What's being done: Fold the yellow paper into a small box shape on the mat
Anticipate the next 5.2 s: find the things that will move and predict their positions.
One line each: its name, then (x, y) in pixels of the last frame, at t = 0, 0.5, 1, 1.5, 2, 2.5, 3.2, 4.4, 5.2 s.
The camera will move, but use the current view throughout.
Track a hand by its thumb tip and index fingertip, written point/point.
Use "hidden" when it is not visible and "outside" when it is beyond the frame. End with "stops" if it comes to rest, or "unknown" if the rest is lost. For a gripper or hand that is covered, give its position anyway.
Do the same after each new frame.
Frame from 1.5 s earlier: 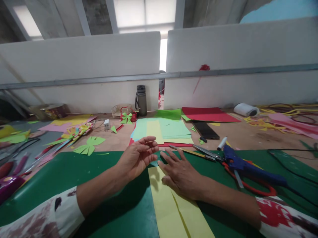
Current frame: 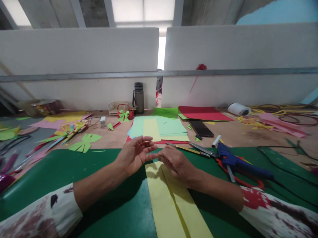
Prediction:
folded yellow paper sheet: (173, 202) (173, 201) (173, 201) (176, 203) (179, 210) (179, 216) (177, 219) (171, 221) (161, 210)
left hand: (146, 139)/(151, 139) (145, 139)/(154, 142) (149, 141)/(150, 142) (167, 195)/(176, 176) (164, 190)/(170, 169) (147, 173)/(152, 166) (154, 186)/(161, 187) (160, 221)/(162, 227) (142, 201)/(153, 208)
right hand: (161, 156)/(161, 164) (163, 156)/(167, 166) (187, 137)/(187, 142) (176, 171)/(168, 170) (177, 174)/(170, 174) (176, 172)/(170, 172) (179, 212)/(185, 224) (169, 183)/(166, 187) (161, 183)/(155, 179)

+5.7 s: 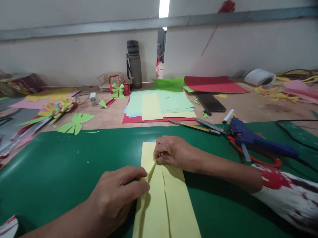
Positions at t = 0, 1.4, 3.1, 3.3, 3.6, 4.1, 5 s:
folded yellow paper sheet: (163, 193) (161, 192) (160, 206) (159, 206) (162, 206) (160, 200) (165, 205)
left hand: (138, 185)/(147, 188) (141, 161)/(153, 169) unknown
right hand: (159, 159)/(158, 163) (159, 152)/(155, 149) (148, 170)/(152, 151) (148, 172)/(149, 147) (145, 177)/(144, 139) (153, 160)/(147, 130) (165, 150)/(154, 148)

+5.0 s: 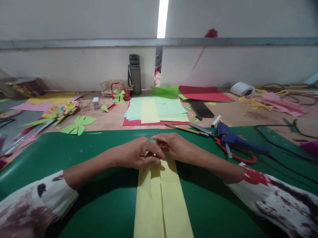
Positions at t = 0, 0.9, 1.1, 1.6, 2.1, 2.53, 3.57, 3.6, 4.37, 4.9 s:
folded yellow paper sheet: (161, 193) (155, 185) (155, 185) (161, 183) (163, 183) (157, 187) (156, 179) stops
left hand: (159, 161)/(162, 164) (151, 152)/(155, 156) (154, 153)/(159, 157) (154, 156)/(158, 157) (158, 156)/(160, 157) (158, 155)/(158, 155) (143, 167)/(157, 171) (143, 167)/(157, 172) (142, 165)/(153, 172) (143, 159)/(149, 166)
right hand: (162, 148)/(152, 146) (168, 199)/(165, 201) (179, 191)/(171, 196) (180, 167)/(177, 176) (183, 166)/(177, 174) (175, 165)/(170, 168) (169, 156)/(161, 155) (168, 156)/(160, 154) (162, 158)/(154, 158) (159, 158)/(155, 159)

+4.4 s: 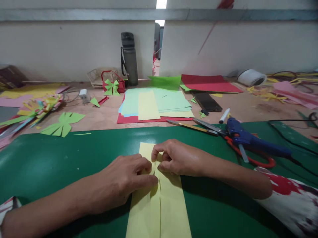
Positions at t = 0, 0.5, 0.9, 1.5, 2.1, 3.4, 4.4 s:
folded yellow paper sheet: (158, 193) (157, 195) (157, 197) (156, 198) (157, 198) (156, 205) (153, 205)
left hand: (140, 176)/(153, 184) (142, 168)/(148, 176) (138, 168)/(148, 173) (141, 163)/(151, 171) (141, 164)/(151, 170) (138, 166)/(144, 183) (140, 173)/(144, 186)
right hand: (164, 165)/(155, 164) (161, 165)/(156, 166) (162, 160)/(159, 165) (164, 157)/(158, 156) (157, 160)/(160, 156) (146, 172)/(151, 160) (147, 172)/(152, 161)

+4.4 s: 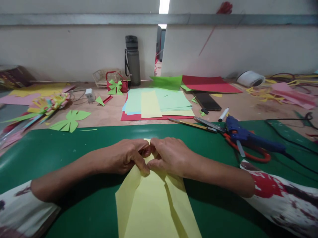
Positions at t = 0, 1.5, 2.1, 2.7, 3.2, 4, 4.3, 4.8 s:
folded yellow paper sheet: (156, 193) (158, 191) (158, 191) (160, 187) (161, 185) (161, 187) (161, 186) (159, 185)
left hand: (144, 165)/(148, 177) (139, 163)/(147, 176) (138, 161)/(148, 172) (143, 160)/(152, 168) (142, 159)/(158, 164) (149, 159)/(165, 160) stops
right hand: (150, 164)/(155, 155) (153, 155)/(158, 147) (164, 144)/(162, 141) (178, 164)/(157, 166) (179, 162)/(173, 170) (180, 160)/(178, 169) stops

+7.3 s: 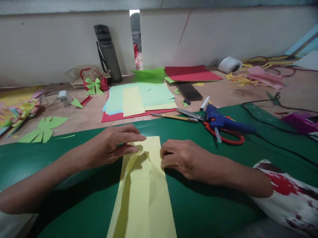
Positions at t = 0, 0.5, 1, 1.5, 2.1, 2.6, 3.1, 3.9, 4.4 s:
folded yellow paper sheet: (143, 189) (144, 191) (145, 193) (148, 194) (147, 191) (146, 188) (147, 186) (150, 187) (151, 185)
left hand: (136, 147)/(149, 142) (148, 158)/(149, 163) (154, 158)/(148, 157) (153, 160)/(152, 161) (152, 157)/(151, 161) (149, 155)/(149, 157) (145, 152)/(145, 151) (140, 143)/(145, 146) (138, 167)/(141, 167)
right hand: (167, 163)/(171, 171) (167, 165)/(170, 173) (165, 165)/(170, 174) (163, 163)/(165, 172) (166, 164)/(156, 156) (168, 162)/(164, 167) (171, 162)/(148, 158) (166, 156)/(163, 163) (165, 157)/(163, 164)

